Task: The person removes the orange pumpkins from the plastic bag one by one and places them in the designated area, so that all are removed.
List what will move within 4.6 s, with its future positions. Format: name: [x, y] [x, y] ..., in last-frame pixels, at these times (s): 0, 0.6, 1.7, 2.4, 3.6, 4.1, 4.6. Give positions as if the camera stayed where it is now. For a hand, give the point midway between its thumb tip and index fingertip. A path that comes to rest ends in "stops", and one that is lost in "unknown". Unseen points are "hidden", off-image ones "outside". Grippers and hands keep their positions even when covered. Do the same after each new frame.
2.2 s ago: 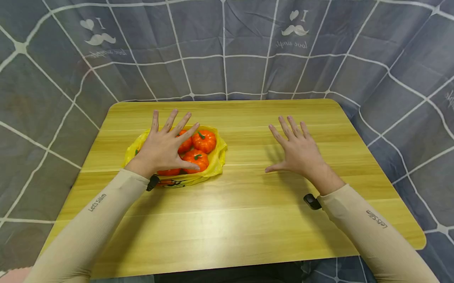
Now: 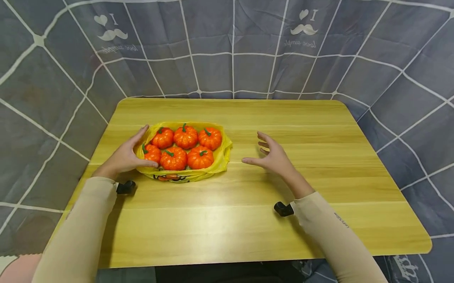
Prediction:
small orange pumpkin: [201, 158] [201, 158] [201, 158] [216, 154] [306, 131] [327, 136] [327, 137]
yellow plastic bag: [184, 153] [186, 152] [196, 152] stops
left hand: [150, 144] [151, 151] [161, 152] stops
right hand: [248, 145] [245, 149] [222, 148] [215, 156] [307, 131] [330, 136] [333, 125]

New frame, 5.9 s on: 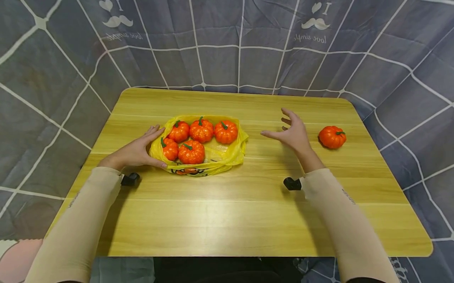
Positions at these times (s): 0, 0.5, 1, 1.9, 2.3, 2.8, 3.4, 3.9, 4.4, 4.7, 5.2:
small orange pumpkin: [226, 132] [226, 132] [226, 132] [225, 129] [237, 125] [273, 130] [302, 136] stops
right hand: [270, 119] [242, 126] [225, 131] [224, 129] [237, 124] [271, 128] [300, 135] [305, 129] [282, 118] [264, 120] [233, 128]

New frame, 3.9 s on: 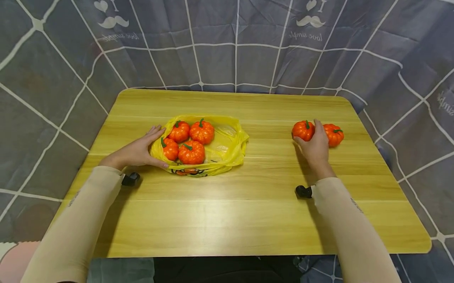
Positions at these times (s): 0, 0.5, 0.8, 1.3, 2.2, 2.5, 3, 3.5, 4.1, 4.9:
small orange pumpkin: [192, 153] [192, 153] [192, 153] [192, 153] [192, 153] [192, 154] [191, 152] [200, 142] [243, 127] [277, 130]
right hand: [303, 127] [280, 117] [262, 118] [231, 127] [198, 148] [193, 153] [193, 152] [203, 142] [246, 128] [278, 130]

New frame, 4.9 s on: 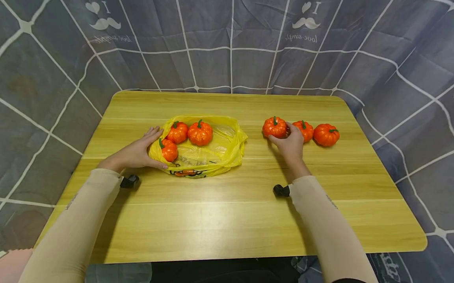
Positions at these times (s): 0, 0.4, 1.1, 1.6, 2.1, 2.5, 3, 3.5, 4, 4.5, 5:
small orange pumpkin: [200, 134] [200, 134] [200, 134] [200, 134] [200, 134] [199, 133] [202, 130] [222, 127] [264, 135] [301, 147] [323, 155]
right hand: [275, 129] [279, 129] [259, 117] [231, 123] [204, 130] [197, 133] [201, 130] [221, 126] [264, 134] [302, 145] [324, 151]

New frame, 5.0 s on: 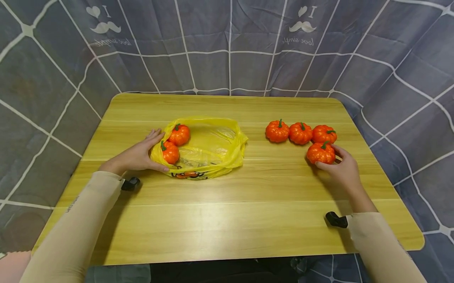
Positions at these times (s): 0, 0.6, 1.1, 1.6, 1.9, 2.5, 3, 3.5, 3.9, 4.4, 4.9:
small orange pumpkin: [170, 153] [170, 153] [170, 153] [170, 153] [170, 153] [170, 153] [170, 153] [172, 152] [173, 153] [177, 152] [199, 142]
right hand: [322, 152] [327, 152] [317, 133] [274, 122] [250, 124] [206, 136] [180, 147] [171, 153] [170, 154] [181, 150] [204, 142]

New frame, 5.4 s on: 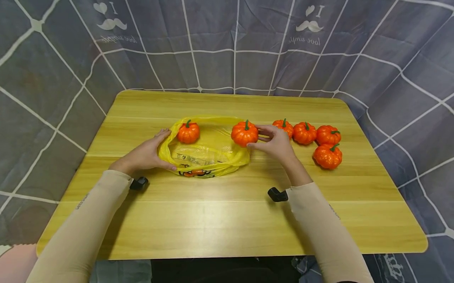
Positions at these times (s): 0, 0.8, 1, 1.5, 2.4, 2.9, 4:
small orange pumpkin: [245, 134] [296, 151] [300, 153] stops
right hand: [249, 135] [300, 152] [304, 154] [308, 152] [253, 132] [223, 127] [189, 135]

